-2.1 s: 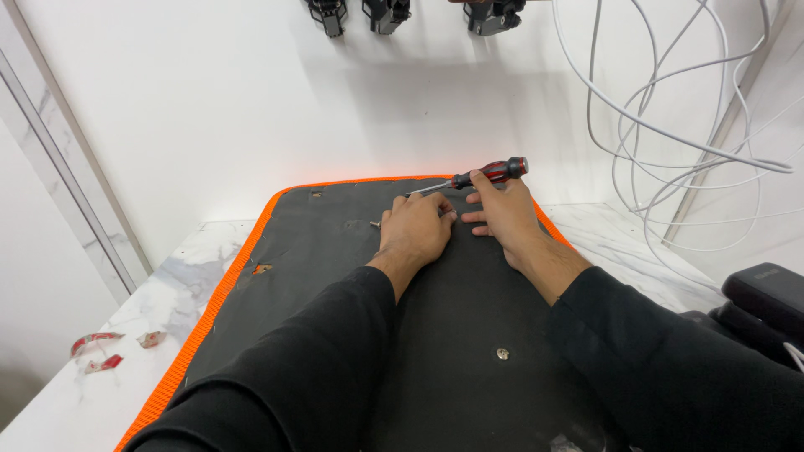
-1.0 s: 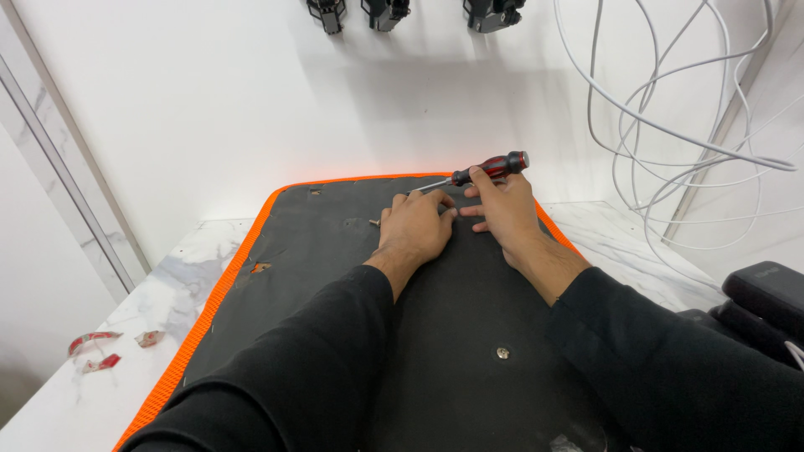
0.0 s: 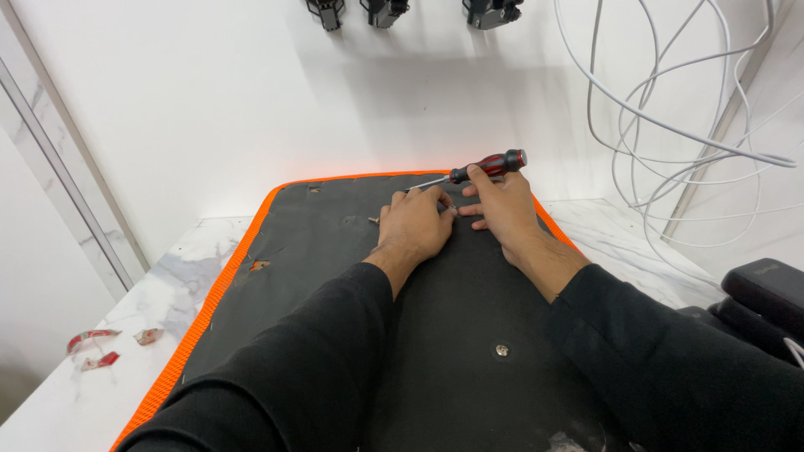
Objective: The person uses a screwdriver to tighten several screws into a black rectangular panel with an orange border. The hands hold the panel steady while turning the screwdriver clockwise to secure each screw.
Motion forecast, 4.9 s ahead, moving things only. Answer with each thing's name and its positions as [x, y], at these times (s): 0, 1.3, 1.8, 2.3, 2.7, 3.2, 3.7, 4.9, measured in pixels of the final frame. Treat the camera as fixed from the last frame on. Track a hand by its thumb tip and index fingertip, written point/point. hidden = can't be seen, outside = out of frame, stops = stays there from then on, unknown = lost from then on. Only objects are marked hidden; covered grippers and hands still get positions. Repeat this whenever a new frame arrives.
red and black screwdriver: [471, 172] [421, 186] [418, 178] stops
left hand: [453, 214]/[444, 207] [412, 177]/[404, 176] [422, 200]/[428, 183] [434, 211]/[435, 191] [443, 216]/[440, 202] [442, 222]/[442, 211] stops
right hand: [473, 169]/[476, 177] [429, 213]/[434, 190] [443, 216]/[449, 203] [449, 214]/[452, 197] [451, 209]/[456, 195] [459, 202]/[457, 196] [466, 203]/[465, 203] [466, 202]/[461, 207]

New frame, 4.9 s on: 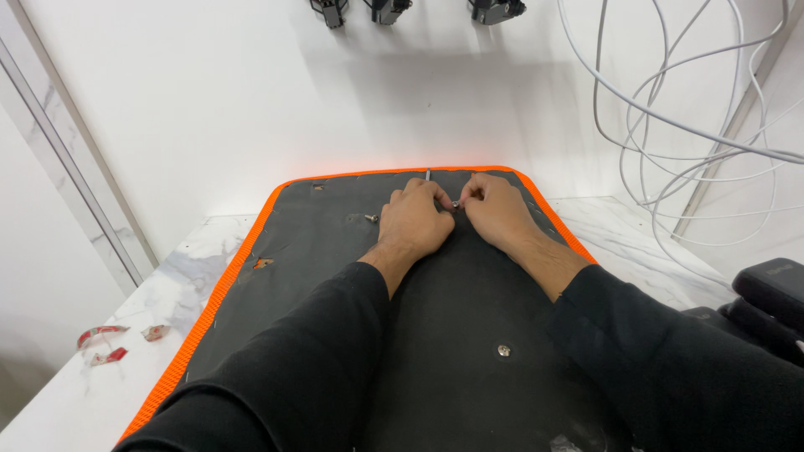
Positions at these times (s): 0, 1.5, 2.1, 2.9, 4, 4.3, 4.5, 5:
right hand: [471, 201]/[466, 206] [460, 200]/[462, 206] [463, 201]/[464, 206] [465, 202]/[467, 205] [461, 196]/[465, 189] stops

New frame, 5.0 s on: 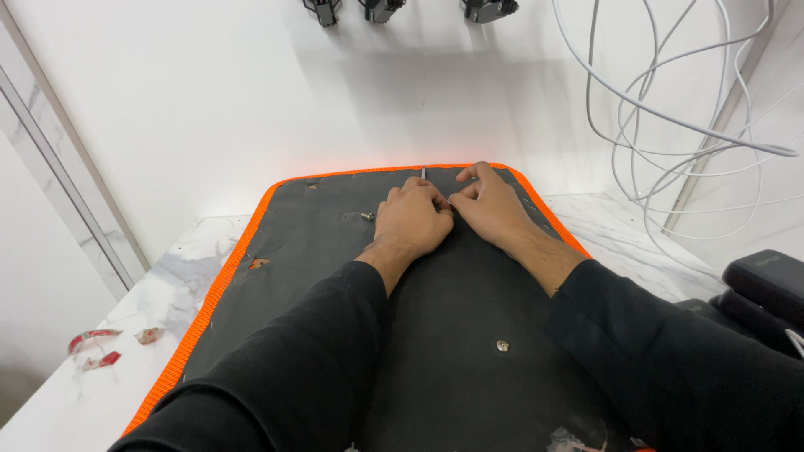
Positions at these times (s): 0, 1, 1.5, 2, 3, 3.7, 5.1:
left hand: [445, 215]/[443, 214] [446, 215]/[440, 209] [445, 218]/[441, 211] [444, 218]/[440, 206] [445, 218]/[442, 212] [444, 217]/[434, 201] [445, 218]/[433, 196]
right hand: [455, 200]/[462, 181] [453, 198]/[458, 182] [454, 200]/[460, 185] [466, 197]/[461, 186] [460, 200]/[460, 185] [448, 208]/[455, 197] [448, 208]/[458, 210]

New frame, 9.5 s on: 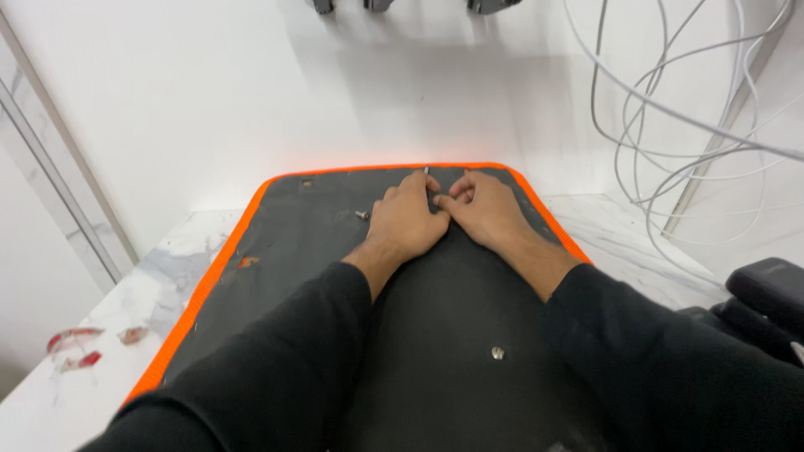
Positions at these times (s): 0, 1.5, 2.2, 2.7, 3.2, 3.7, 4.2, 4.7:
red and black screwdriver: [426, 171] [429, 169] [483, 125] [491, 126] [481, 123] [490, 123] [489, 119] [495, 121]
left hand: [443, 211]/[433, 187] [407, 130]/[425, 120] [453, 212]/[442, 185] [453, 205]/[448, 200] stops
right hand: [442, 202]/[456, 198] [432, 181]/[423, 140] [458, 134]/[460, 139] [467, 127]/[464, 141] [460, 125]/[465, 150] [470, 120]/[503, 98] [483, 108]/[506, 92] [494, 109]/[515, 101]

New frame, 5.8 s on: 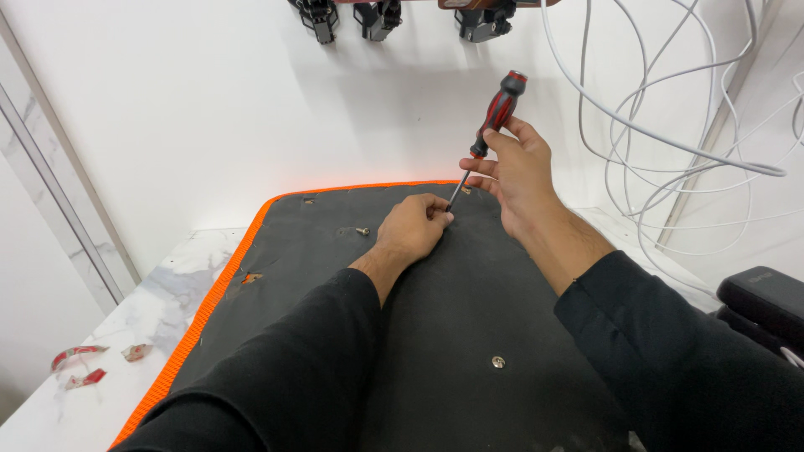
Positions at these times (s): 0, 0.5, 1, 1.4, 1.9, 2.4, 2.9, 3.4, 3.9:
right hand: [488, 131]/[492, 121] [475, 131]/[481, 128] [476, 129]/[489, 127] [476, 130]/[490, 121] [473, 127]/[480, 123] [477, 126]/[479, 128] [483, 126]/[487, 124] [493, 124]/[508, 113] [485, 121]/[483, 116]

